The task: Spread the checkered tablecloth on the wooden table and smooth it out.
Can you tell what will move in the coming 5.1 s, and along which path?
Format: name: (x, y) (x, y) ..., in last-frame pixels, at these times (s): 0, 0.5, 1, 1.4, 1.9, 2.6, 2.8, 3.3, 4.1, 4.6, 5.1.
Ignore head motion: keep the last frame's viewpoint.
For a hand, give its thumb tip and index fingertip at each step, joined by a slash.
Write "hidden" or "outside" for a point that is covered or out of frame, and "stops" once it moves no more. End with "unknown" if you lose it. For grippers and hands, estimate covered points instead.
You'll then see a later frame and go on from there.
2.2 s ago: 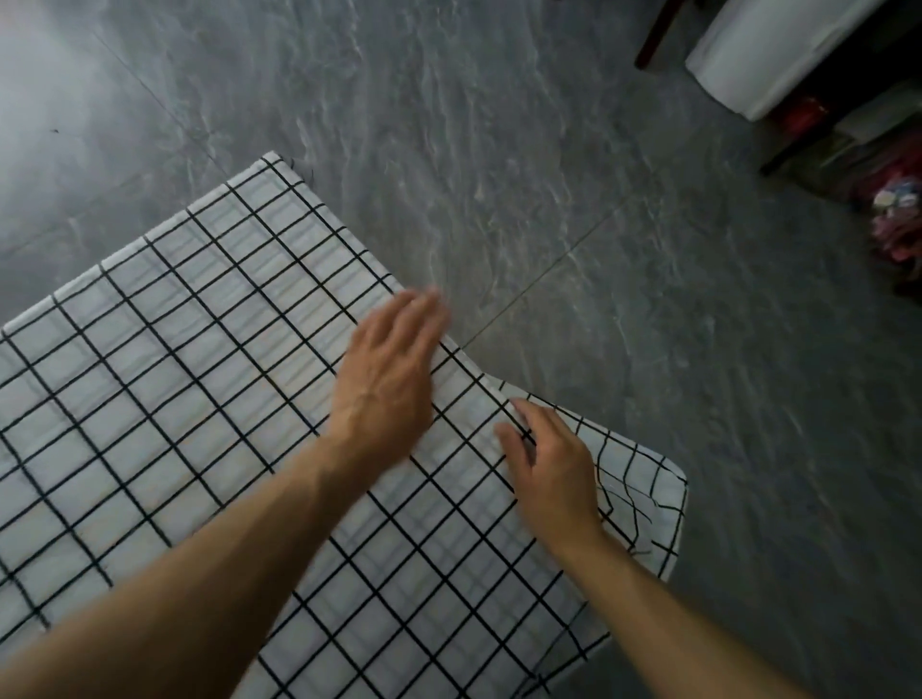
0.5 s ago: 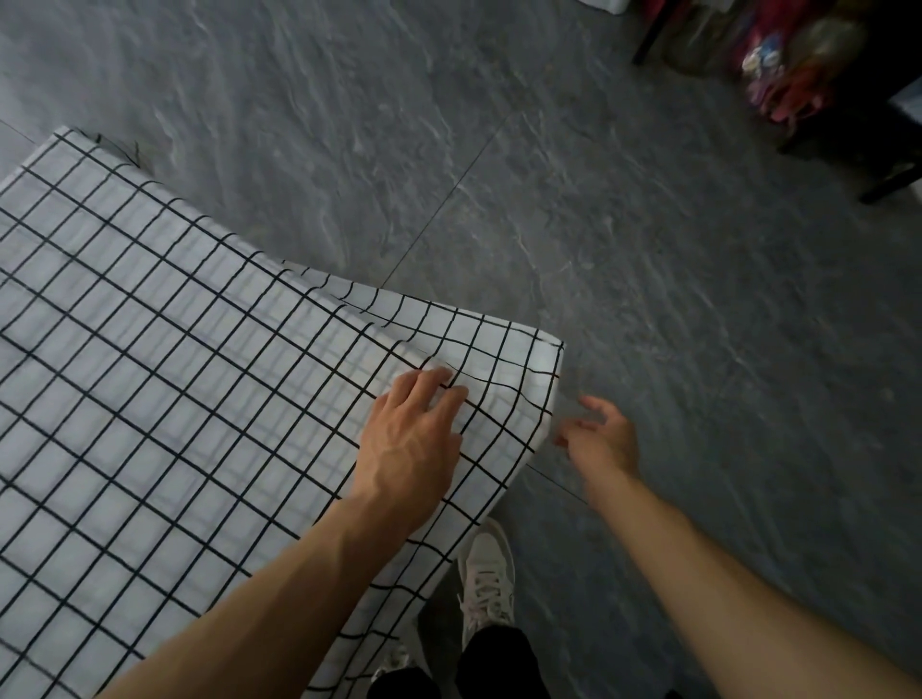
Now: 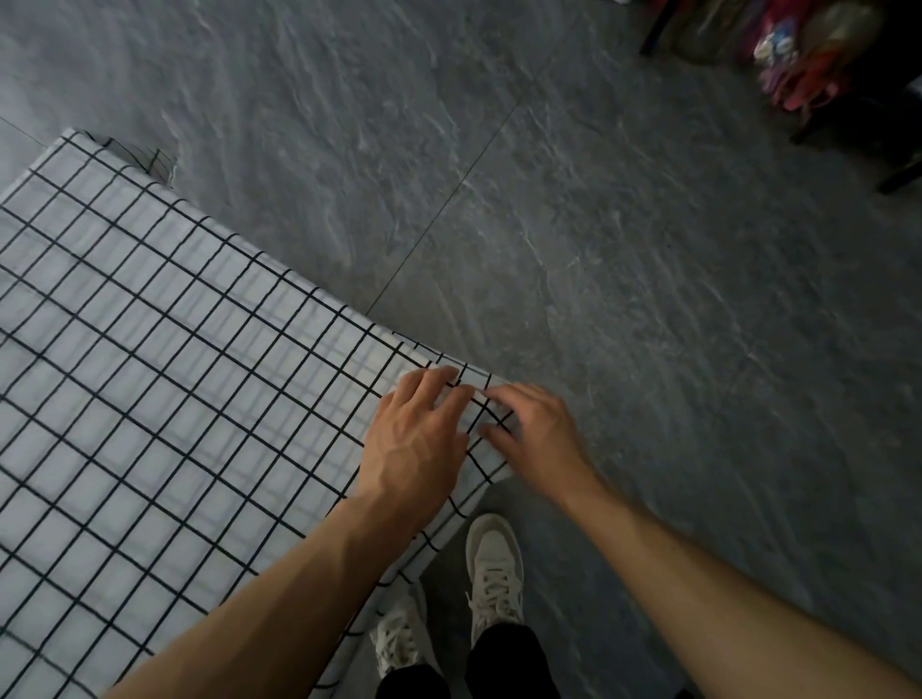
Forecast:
white checkered tablecloth: (151, 461) (144, 466) (140, 473) (125, 467) (130, 473) (123, 514) (128, 510) (100, 513) (78, 560) (36, 595) (28, 588)
left hand: (472, 437)/(471, 385) (476, 431)/(474, 374) (476, 429)/(476, 369) (474, 447)/(456, 385) (466, 447)/(459, 400) (418, 530)/(397, 539) (390, 566)/(369, 573) (357, 640)/(327, 651) outside outside outside
right hand: (476, 429)/(478, 395) (504, 433)/(509, 416) (478, 427)/(482, 377) (469, 422)/(458, 381) (474, 432)/(447, 399) (435, 500)/(432, 499) (435, 488)/(429, 495) (363, 596)/(345, 593) (301, 696)/outside outside outside

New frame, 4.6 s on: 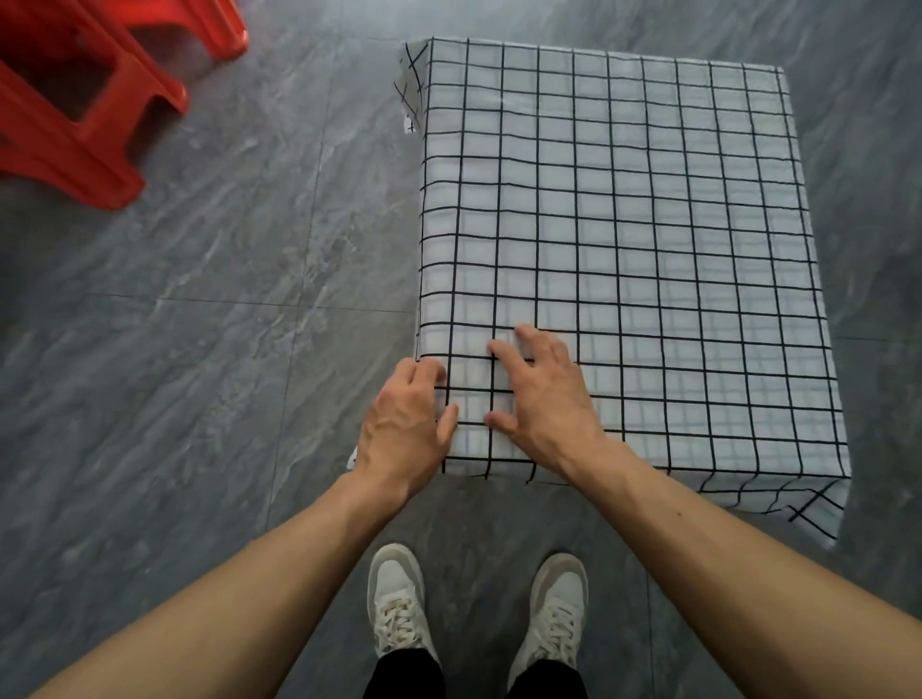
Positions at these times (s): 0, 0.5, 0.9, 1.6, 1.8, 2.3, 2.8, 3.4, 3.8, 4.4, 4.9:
white checkered tablecloth: (619, 252) (620, 246) (623, 234) (614, 203) (610, 190) (609, 169) (610, 155) (612, 158) (610, 183) (607, 199) (603, 212)
left hand: (456, 403)/(443, 377) (456, 402)/(441, 326) (469, 278)/(456, 220) (469, 171)/(457, 124) (449, 140)/(458, 124) (457, 89)/(460, 54) (459, 51)/(450, 28) (469, 61)/(458, 21) (486, 78)/(495, 51) (601, 145)/(609, 96) (614, 163)/(613, 120)
right hand: (482, 411)/(492, 338) (476, 411)/(490, 334) (476, 242)/(489, 200) (464, 195)/(487, 138) (471, 138)/(487, 85) (469, 114)/(481, 56) (467, 109)/(481, 50) (470, 109)/(481, 49) (480, 87)/(500, 41) (601, 161)/(631, 130) (703, 204)/(739, 177)

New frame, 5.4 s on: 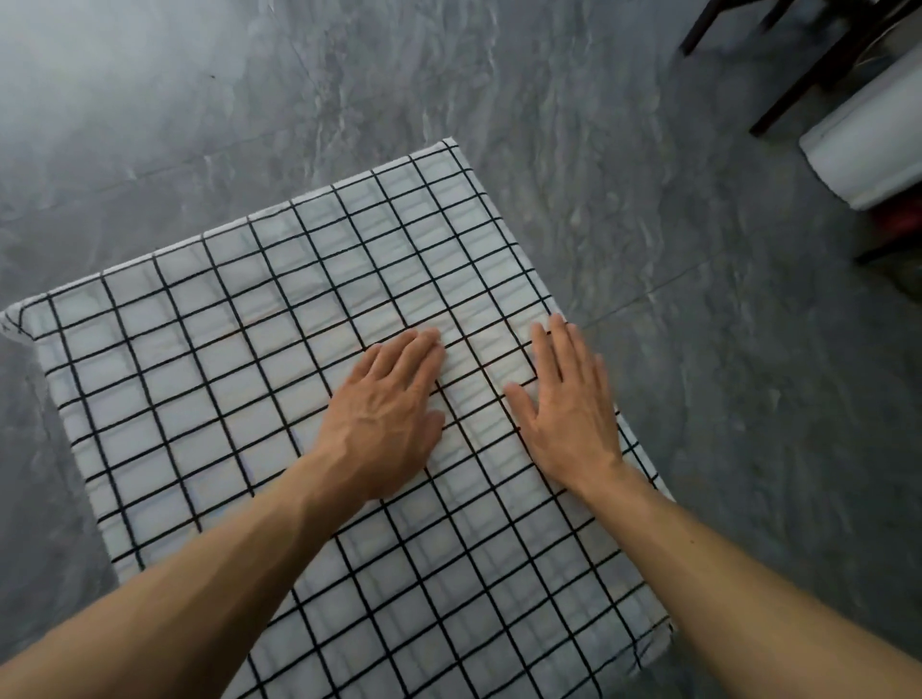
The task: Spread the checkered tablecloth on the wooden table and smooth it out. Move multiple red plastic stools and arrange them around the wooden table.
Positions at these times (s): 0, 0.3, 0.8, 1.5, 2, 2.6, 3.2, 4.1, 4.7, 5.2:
white checkered tablecloth: (339, 447) (353, 447) (389, 480) stops
left hand: (448, 400)/(440, 327) (460, 407)/(448, 341) (429, 406)/(400, 350) unknown
right hand: (512, 377)/(544, 321) (503, 407)/(532, 340) (482, 395)/(511, 329) unknown

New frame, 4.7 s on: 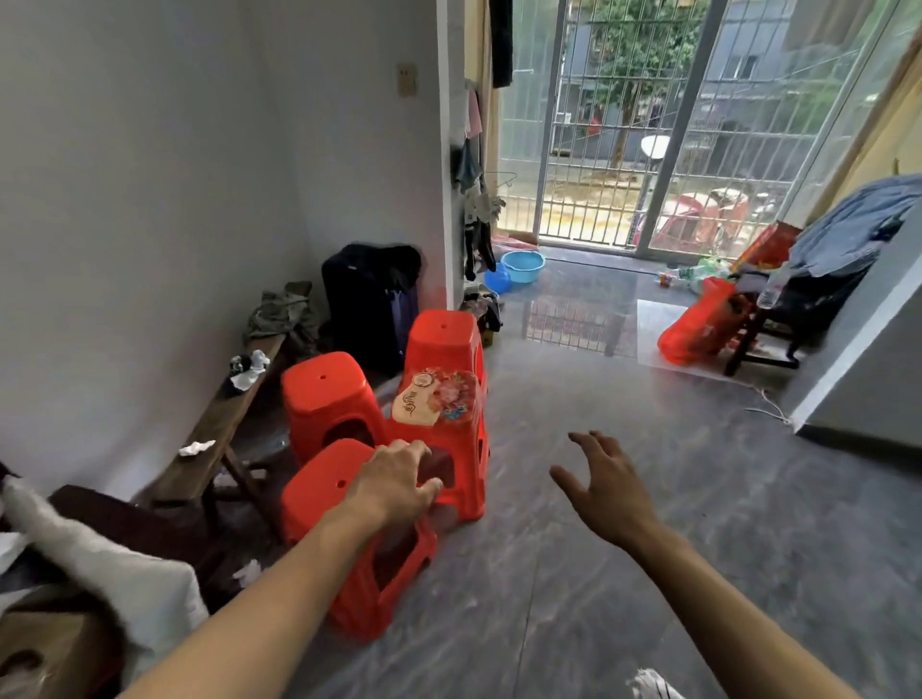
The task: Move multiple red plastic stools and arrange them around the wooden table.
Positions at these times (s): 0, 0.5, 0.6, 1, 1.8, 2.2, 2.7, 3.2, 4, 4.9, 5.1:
red stool with floral seat: (436, 401) (436, 401) (436, 401) (436, 401) (436, 401) (439, 413) (503, 409) (632, 418) (788, 546) (787, 617) (788, 618)
left hand: (442, 479)/(428, 452) (449, 374)/(438, 365) (444, 360)/(434, 352) (440, 344)/(428, 341) (423, 382)/(410, 375) (425, 398)/(401, 381) (493, 388)/(473, 367) (626, 392)/(622, 359) (780, 502)/(799, 475) (772, 561)/(805, 552) (776, 560)/(806, 553)
right hand: (552, 468)/(574, 434) (515, 356)/(530, 339) (509, 342)/(523, 326) (494, 324)/(505, 315) (466, 378)/(476, 372) (453, 404)/(474, 396) (514, 394)/(543, 395) (644, 412)/(699, 413) (803, 537)/(880, 563) (812, 622)/(888, 643) (816, 623)/(888, 646)

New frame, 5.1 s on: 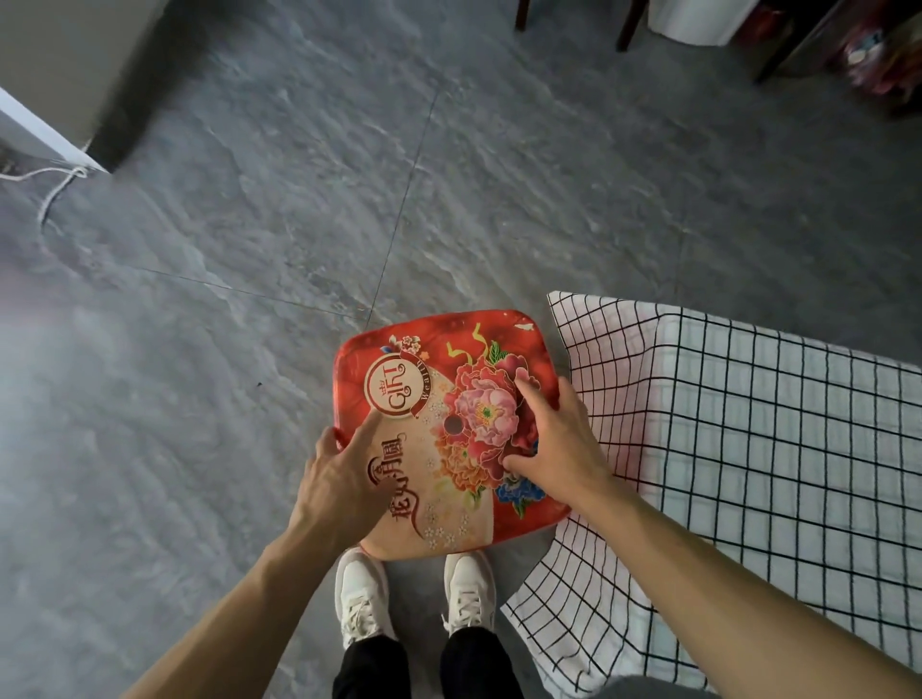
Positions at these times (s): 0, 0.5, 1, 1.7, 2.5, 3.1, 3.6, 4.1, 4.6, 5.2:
red stool with floral seat: (451, 429) (435, 452) (435, 452) (435, 452) hidden hidden hidden hidden hidden hidden
left hand: (392, 474)/(374, 406) (259, 481)/(197, 400) unknown
right hand: (497, 459)/(522, 368) (423, 400)/(421, 293) unknown

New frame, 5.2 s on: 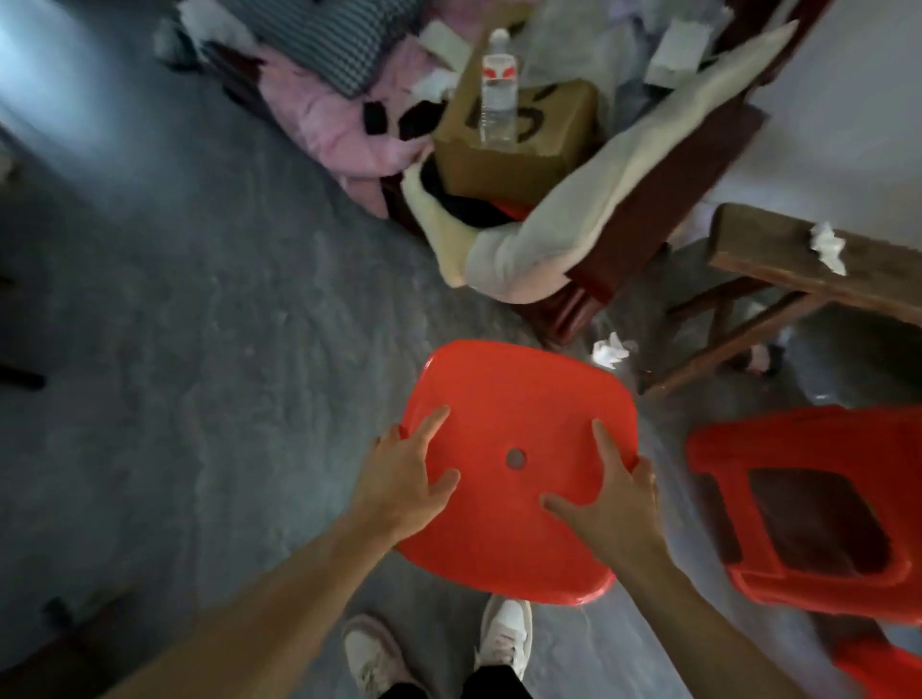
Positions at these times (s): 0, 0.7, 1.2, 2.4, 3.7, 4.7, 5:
plain red plastic stool: (516, 463) (128, 612) (49, 675) outside hidden hidden hidden
left hand: (458, 466)/(441, 396) (47, 692)/(29, 617) outside outside unknown
right hand: (540, 494)/(602, 417) (172, 622)/(202, 509) (115, 679)/(149, 573) outside unknown

